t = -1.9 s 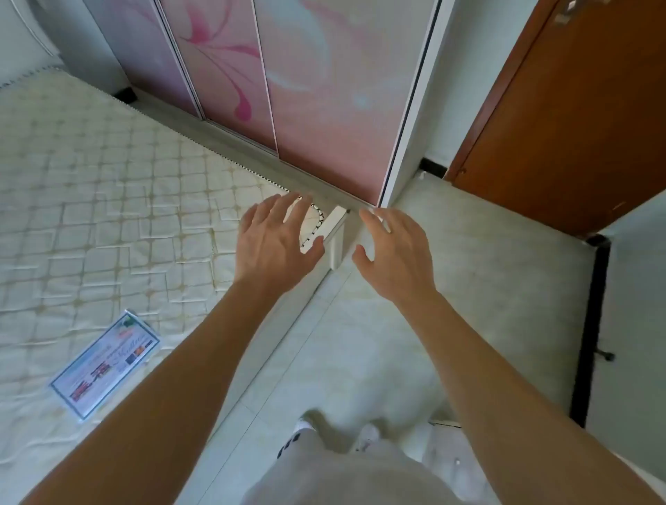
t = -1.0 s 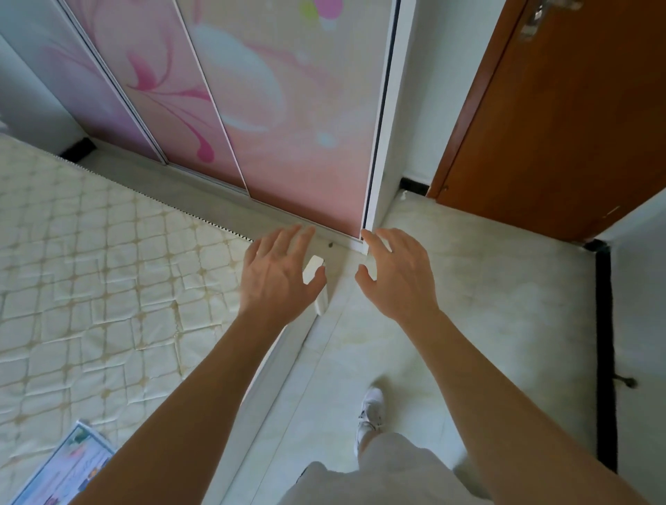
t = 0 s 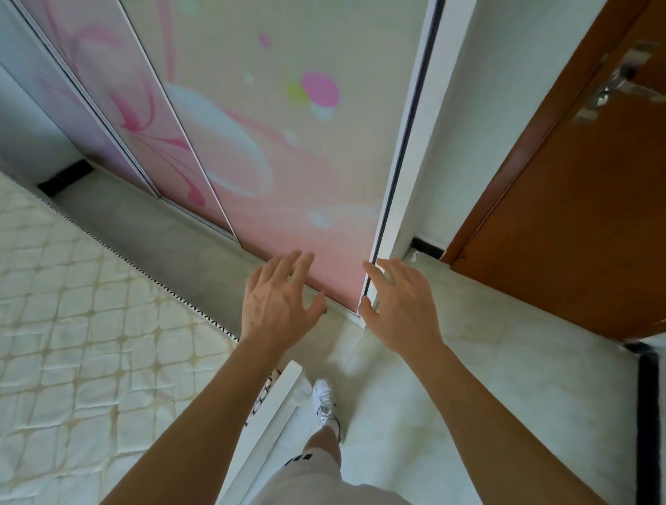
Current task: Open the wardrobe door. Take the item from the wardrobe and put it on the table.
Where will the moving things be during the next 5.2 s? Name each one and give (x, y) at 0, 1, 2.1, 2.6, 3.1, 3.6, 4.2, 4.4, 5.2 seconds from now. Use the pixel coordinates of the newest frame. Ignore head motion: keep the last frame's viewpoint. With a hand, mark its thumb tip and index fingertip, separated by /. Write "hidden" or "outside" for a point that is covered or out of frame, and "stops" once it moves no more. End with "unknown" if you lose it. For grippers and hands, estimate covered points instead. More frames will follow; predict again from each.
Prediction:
pink floral sliding wardrobe door: (286, 120) (286, 120) outside outside outside outside outside outside (191, 247)
left hand: (319, 295)/(306, 261) (311, 125)/(291, 85) (307, 75)/outside (329, 41)/outside (296, 45)/outside (241, 31)/outside (177, 13)/outside (168, 13)/outside (288, 140)/(285, 121)
right hand: (369, 298)/(372, 269) (342, 75)/(330, 39) (320, 22)/outside (323, 2)/outside (281, 13)/outside outside outside outside (335, 131)/(351, 122)

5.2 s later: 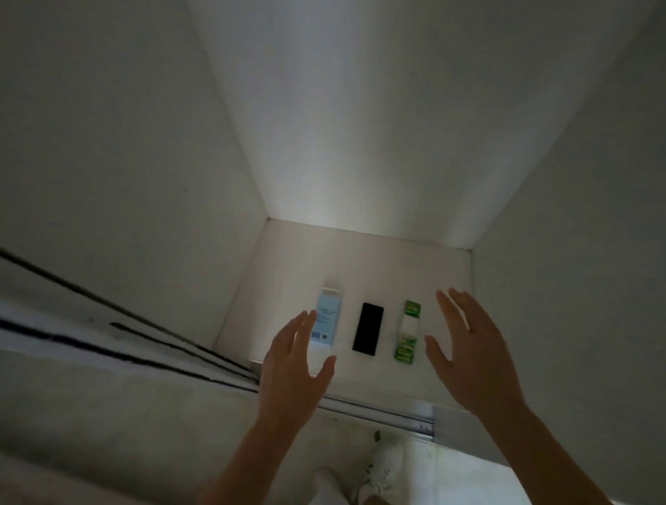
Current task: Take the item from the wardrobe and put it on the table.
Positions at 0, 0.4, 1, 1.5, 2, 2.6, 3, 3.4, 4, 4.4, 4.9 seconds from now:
light blue cardboard box: (326, 318) (326, 318) (326, 318) (356, 318) (371, 325) (378, 326) (385, 328) (387, 330) (387, 331) (388, 332) (393, 324)
black screwdriver case sleeve: (368, 329) (368, 329) (368, 329) (368, 329) (368, 329) (370, 311) (378, 321) (386, 332) (399, 348) (400, 353) (407, 338)
left hand: (333, 358)/(311, 313) (330, 336)/(314, 312) (337, 329)/(311, 314) (368, 328)/(347, 315) (386, 335)/(360, 322) (387, 334)/(372, 329) (399, 331)/(394, 330) (401, 332)/(394, 332) (401, 335)/(392, 334) (399, 335)/(396, 333) (403, 329)/(402, 324)
right hand: (431, 335)/(442, 296) (420, 350)/(430, 327) (415, 337)/(423, 343) (405, 330)/(418, 344) (400, 330)/(418, 344) (401, 329)/(417, 344) (412, 330)/(417, 341) (411, 333)/(417, 344) (406, 334)/(410, 344) (407, 334)/(409, 340) (417, 328)/(415, 333)

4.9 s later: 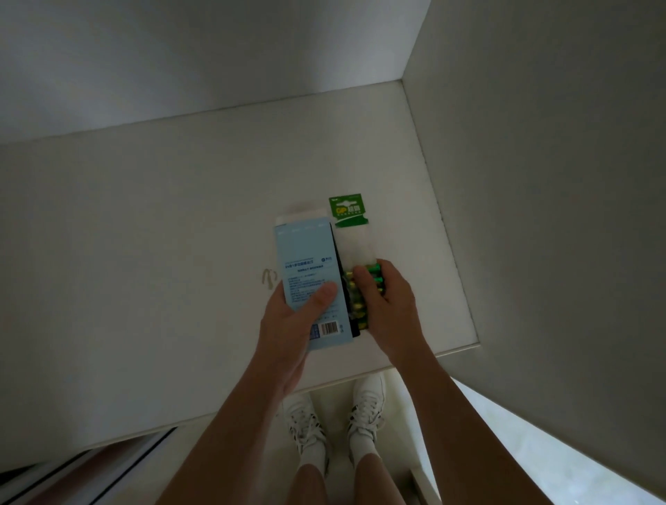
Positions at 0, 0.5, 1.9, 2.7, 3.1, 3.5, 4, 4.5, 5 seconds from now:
light blue cardboard box: (311, 279) (287, 404) hidden hidden hidden hidden hidden hidden hidden
green battery pack: (357, 260) (471, 283) hidden hidden hidden hidden hidden hidden hidden
black screwdriver case sleeve: (347, 292) (386, 366) hidden hidden hidden hidden hidden hidden hidden
left hand: (334, 293)/(329, 273) (366, 475)/(323, 347) unknown
right hand: (358, 267)/(358, 279) (469, 309)/(456, 339) unknown

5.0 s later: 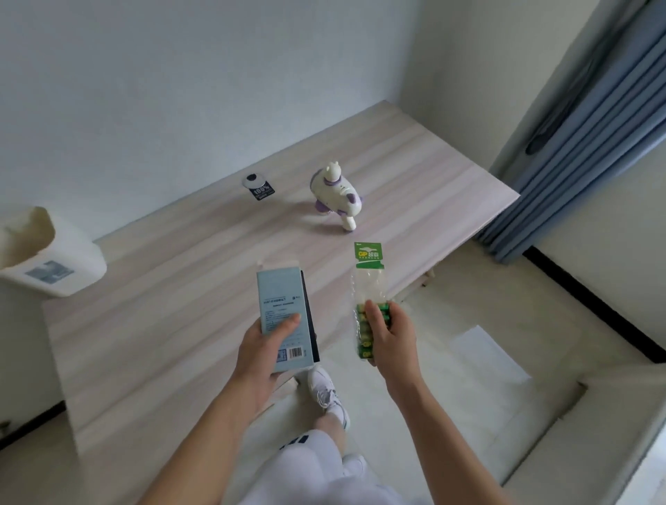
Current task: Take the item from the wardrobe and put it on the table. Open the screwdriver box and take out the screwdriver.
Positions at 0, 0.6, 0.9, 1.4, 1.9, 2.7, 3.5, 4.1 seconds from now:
light blue cardboard box: (285, 317) (232, 270) (232, 277) (240, 297) (242, 308) (227, 310) (177, 346) (172, 347)
green battery pack: (370, 299) (290, 225) (284, 229) (285, 247) (269, 270) (271, 268) (256, 263) (288, 278)
black screwdriver case sleeve: (311, 323) (267, 285) (266, 294) (273, 313) (266, 316) (257, 320) stops
left hand: (300, 319)/(298, 311) (248, 271)/(243, 266) (248, 280)/(241, 275) (253, 299)/(245, 299) (250, 309)/(233, 317) (228, 316)/(224, 321) (179, 351)/(172, 362) (231, 314)/(222, 318)
right hand: (368, 304)/(369, 321) (301, 242)/(306, 255) (293, 245)/(299, 257) (294, 260)/(300, 270) (279, 283)/(289, 289) (285, 283)/(298, 276) (278, 284)/(281, 272) (258, 306)/(254, 298)

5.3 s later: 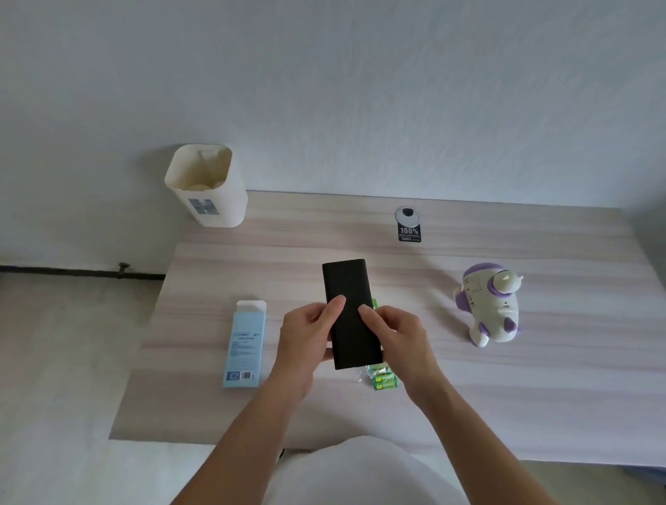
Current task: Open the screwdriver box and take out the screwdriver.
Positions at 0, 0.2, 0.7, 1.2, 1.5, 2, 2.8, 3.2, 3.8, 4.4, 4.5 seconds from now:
black screwdriver case sleeve: (352, 313) (356, 315) (362, 326) (363, 336) (362, 345) (371, 361) (364, 345) (358, 331) (370, 338) (310, 292) (309, 289)
black screwdriver bit tray: hidden hidden (346, 270) (341, 272) (343, 276) (348, 282) (339, 267) (329, 257) (271, 282) (231, 344) (227, 345)
silver screwdriver handle: hidden hidden hidden hidden (329, 288) (333, 293) (326, 277) (316, 268) (254, 282) (213, 344) (211, 344)
left hand: (341, 298)/(348, 311) (349, 304)/(354, 309) (355, 316)/(359, 308) (343, 299)/(354, 308) (347, 308)/(353, 308) (348, 302)/(355, 310) (318, 275)/(363, 274) (311, 264)/(351, 259) (243, 269)/(276, 258) (218, 328)/(239, 318) (215, 329)/(235, 319)
right hand: (361, 306)/(358, 331) (367, 303)/(362, 324) (369, 312)/(362, 321) (360, 332)/(360, 327) (362, 311)/(355, 331) (364, 316)/(356, 330) (349, 344)/(379, 329) (348, 357)/(358, 367) (365, 358)/(369, 363) (306, 295)/(316, 299) (304, 292)/(316, 300)

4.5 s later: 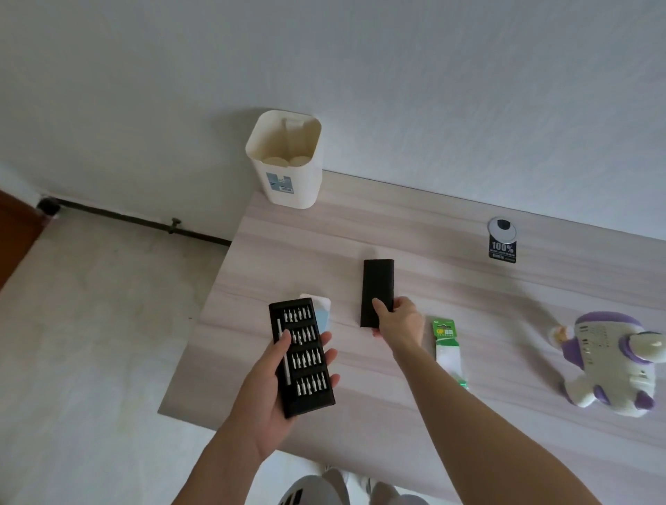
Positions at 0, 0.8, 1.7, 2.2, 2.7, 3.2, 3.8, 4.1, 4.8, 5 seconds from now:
black screwdriver bit tray: (302, 357) (390, 372) (527, 424) (524, 434) (489, 409) (474, 383) (514, 353) (529, 351) (550, 380) (548, 384)
silver screwdriver handle: (284, 352) (369, 362) (503, 405) (501, 422) (466, 409) (449, 390) hidden hidden (499, 392) (474, 398)
left hand: (293, 338)/(311, 325) (377, 340)/(410, 340) (487, 364)/(554, 393) (493, 376)/(561, 408) (470, 373)/(512, 383) (447, 350)/(494, 358) (496, 330)/(546, 353) (519, 340)/(566, 366) (508, 345)/(540, 354) (488, 349)/(509, 352)
right hand: (377, 299)/(388, 310) (442, 345)/(448, 350) (511, 442)/(528, 361) (509, 437)/(518, 370) (467, 456)/(482, 366) (490, 395)/(504, 326) (519, 372)/(532, 362) (524, 377)/(539, 363) (565, 376)/(560, 356) (556, 379)/(557, 362)

